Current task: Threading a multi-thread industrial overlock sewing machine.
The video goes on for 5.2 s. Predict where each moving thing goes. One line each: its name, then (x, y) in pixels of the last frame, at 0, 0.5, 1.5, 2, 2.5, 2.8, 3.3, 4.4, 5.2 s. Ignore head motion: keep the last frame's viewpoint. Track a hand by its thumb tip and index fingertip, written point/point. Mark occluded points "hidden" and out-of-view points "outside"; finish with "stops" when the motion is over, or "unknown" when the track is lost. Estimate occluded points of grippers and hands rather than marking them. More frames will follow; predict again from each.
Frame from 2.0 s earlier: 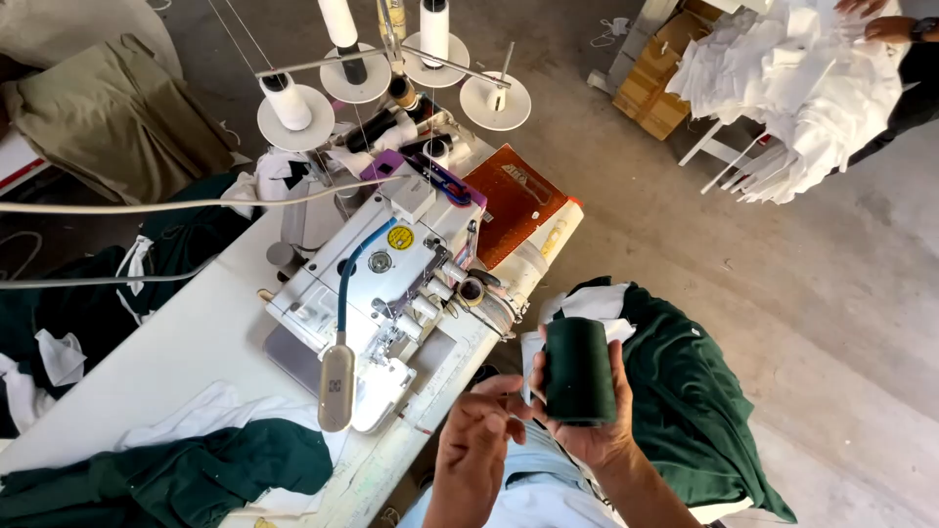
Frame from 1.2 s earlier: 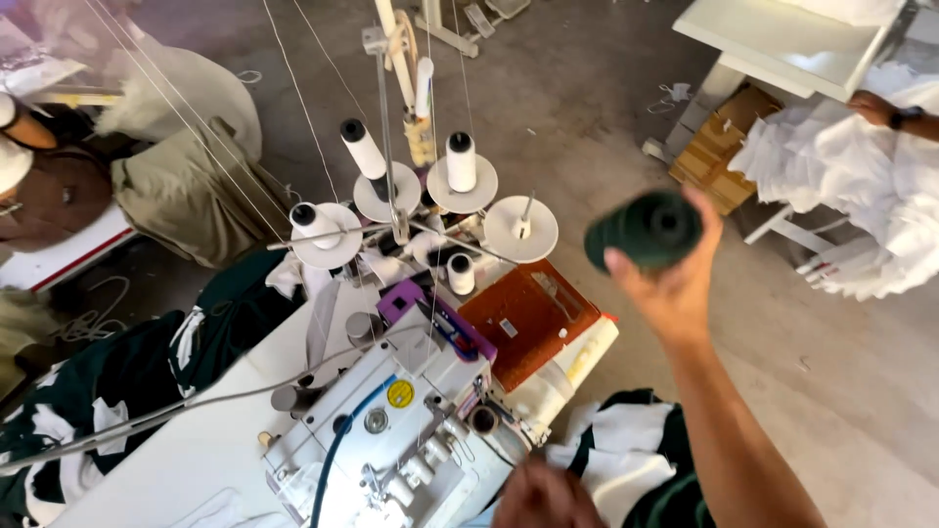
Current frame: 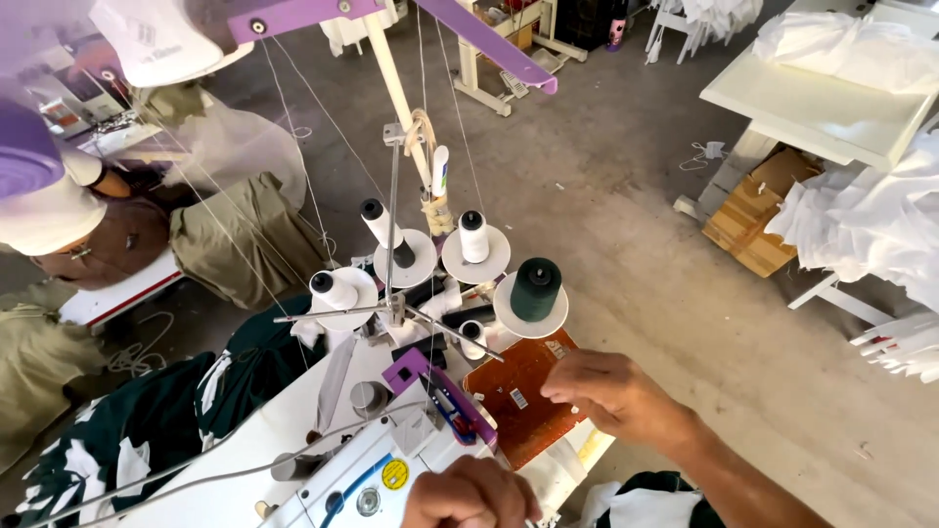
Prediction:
strand of green thread: (537, 425) (590, 404) (541, 335) (547, 197) (499, 104) (498, 102) (484, 97) (483, 115) (512, 444)
left hand: (490, 506)/(480, 512) (565, 487)/(569, 479) (539, 330)/(537, 343) (489, 235)/(493, 240) (493, 130)/(488, 89) (493, 141)/(493, 101) (481, 151)/(474, 121) (481, 134)/(475, 121) (504, 452)/(509, 447)
right hand: (564, 399)/(551, 393) (622, 356)/(613, 370) (552, 348)/(546, 332) (599, 168)/(596, 165) (516, 94)/(510, 90) (512, 100)/(506, 98) (504, 95)/(502, 94) (491, 111)/(483, 106) (536, 447)/(523, 435)

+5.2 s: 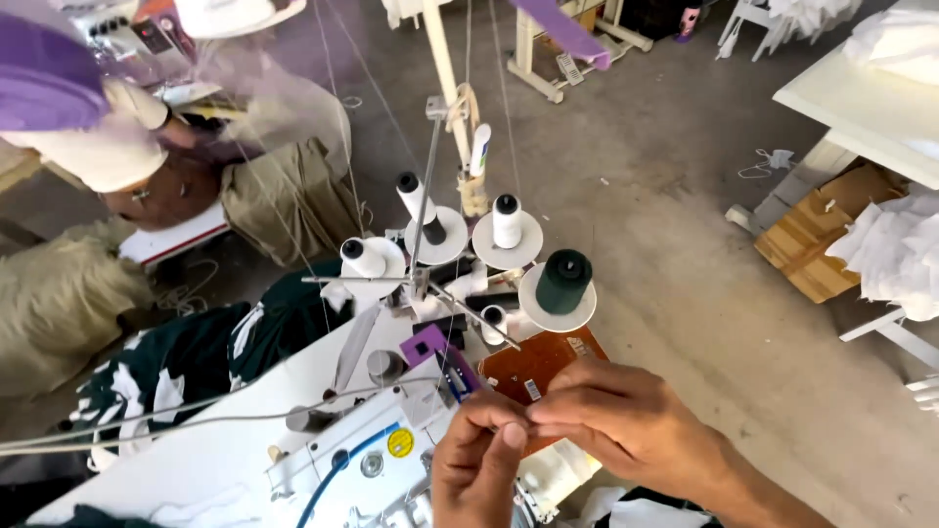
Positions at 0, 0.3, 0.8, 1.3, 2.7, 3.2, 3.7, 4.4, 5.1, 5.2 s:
strand of green thread: (527, 421) (531, 384) (513, 339) (513, 338) (505, 503) (444, 471) stops
left hand: (517, 428)/(523, 424) (506, 404)/(513, 406) (506, 351)/(508, 336) (506, 351)/(510, 336) (505, 509)/(518, 510) (451, 497)/(455, 484) (446, 490)/(450, 470) stops
right hand: (550, 427)/(539, 413) (563, 380)/(558, 382) (537, 333)/(528, 333) (529, 333)/(523, 331) (519, 516)/(502, 504) (453, 461)/(448, 458) (445, 461)/(439, 455) stops

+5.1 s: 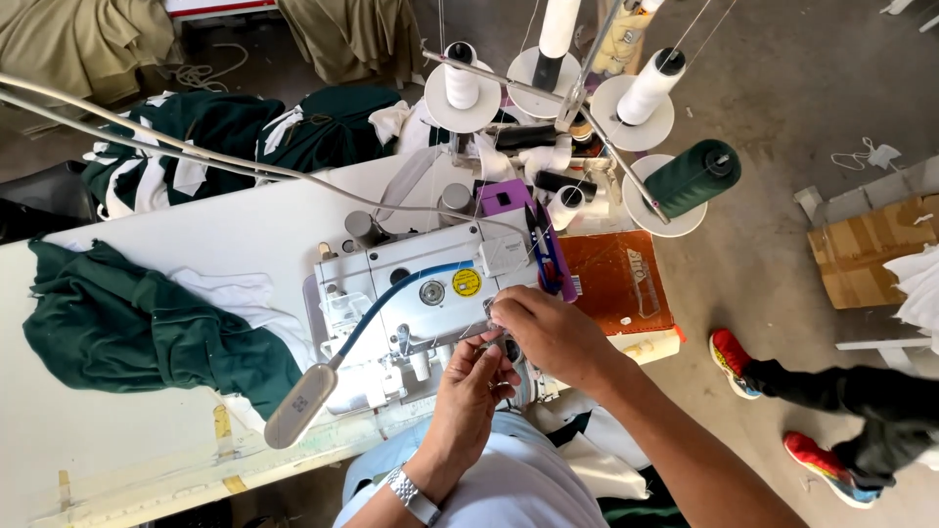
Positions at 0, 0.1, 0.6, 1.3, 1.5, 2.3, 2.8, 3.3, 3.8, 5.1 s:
left hand: (494, 351)/(501, 336) (493, 350)/(501, 336) (495, 354)/(500, 339) (496, 352)/(509, 354) (496, 352)/(507, 353) (485, 341)/(496, 335) (487, 342)/(497, 336) (488, 343)/(497, 336) (487, 343)/(496, 335) (492, 344)/(501, 345)
right hand: (510, 326)/(500, 315) (508, 328)/(500, 317) (509, 333)/(500, 322) (514, 348)/(511, 342) (515, 339)/(516, 338) (504, 319)/(503, 316) (502, 316)/(500, 309) (505, 324)/(502, 316) (506, 329)/(502, 321) (508, 337)/(510, 336)

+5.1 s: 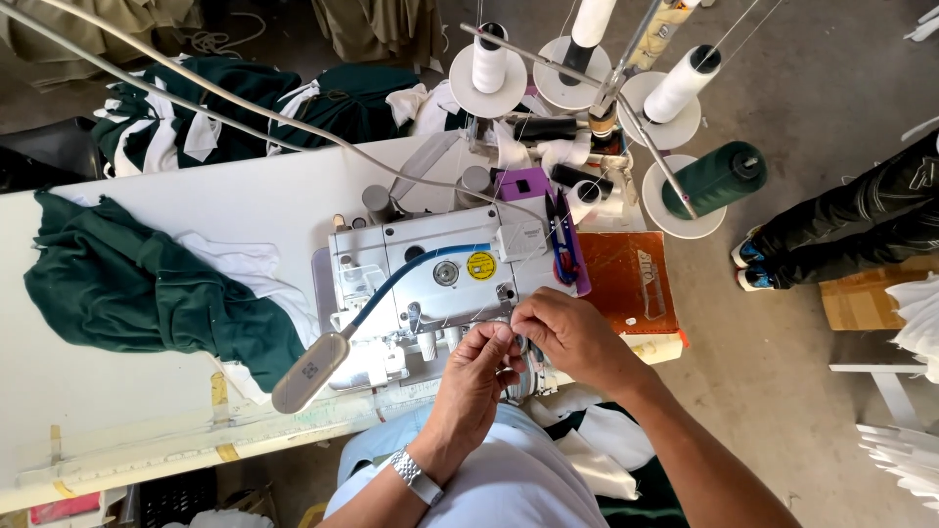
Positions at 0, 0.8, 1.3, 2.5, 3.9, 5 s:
strand of green thread: (511, 326) (501, 315) (500, 316) (501, 316) (514, 377) (491, 406)
left hand: (503, 334)/(511, 336) (495, 332)/(504, 324) (495, 331)/(503, 322) (500, 324)/(505, 330) (481, 419)/(480, 423) (468, 421)/(474, 420)
right hand: (520, 328)/(522, 327) (512, 308)/(513, 301) (512, 307)/(512, 300) (511, 318)/(506, 308) (555, 328)/(574, 319) (527, 373)/(525, 377)

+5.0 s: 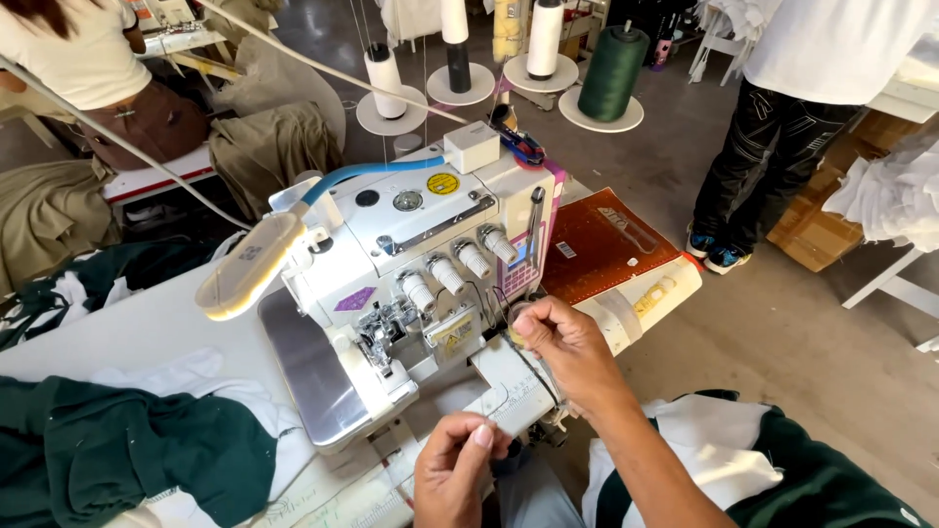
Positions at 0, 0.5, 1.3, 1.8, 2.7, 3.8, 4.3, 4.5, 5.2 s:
strand of green thread: (502, 393) (507, 400) (513, 407) (486, 366) (488, 325) (495, 323) (498, 333) (479, 355) hidden
left hand: (485, 434)/(493, 430) (501, 431)/(505, 423) (512, 413)/(507, 370) (482, 394)/(497, 392) (489, 344)/(500, 344) (523, 477)/(519, 453) (499, 361)/(495, 346) (472, 395)/(486, 396) (603, 503)/(615, 506)
right hand: (518, 326)/(519, 332) (533, 357)/(530, 365) (523, 419)/(517, 432) (521, 381)/(500, 356) (504, 322)/(490, 320) (506, 323)/(502, 320) (506, 324)/(502, 320) (503, 325)/(491, 322) (533, 214)/(517, 224)

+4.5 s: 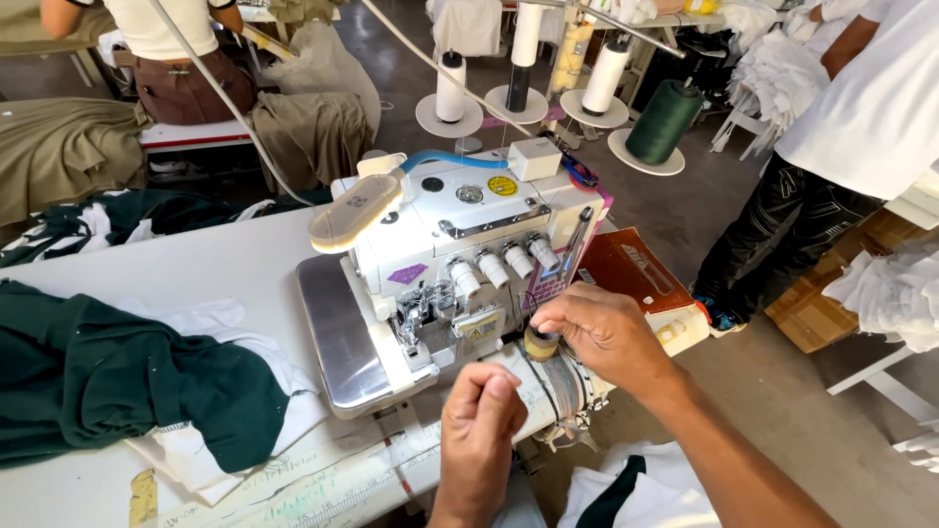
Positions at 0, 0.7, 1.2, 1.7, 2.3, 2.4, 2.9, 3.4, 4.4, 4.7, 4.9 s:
sewing machine front cover with yellow label: (478, 327) (478, 327) (478, 327) (488, 359) (507, 375) stops
left hand: (509, 384)/(521, 389) (610, 519)/(622, 524) (518, 428)/(460, 372) (527, 426)/(472, 360) outside/(511, 482) outside/(515, 501) outside/(491, 511) (494, 449)/(493, 416) (518, 385)/(489, 350) (517, 384)/(506, 358) (518, 389)/(515, 362)
right hand: (547, 326)/(538, 321) (593, 232)/(578, 237) (810, 272)/(820, 247) (743, 459)/(741, 440) (484, 352)/(487, 334) (477, 349)/(480, 336) (474, 338)/(471, 344) (558, 301)/(571, 276) (511, 284)/(519, 280) (510, 289)/(516, 290) (528, 277)/(542, 263)

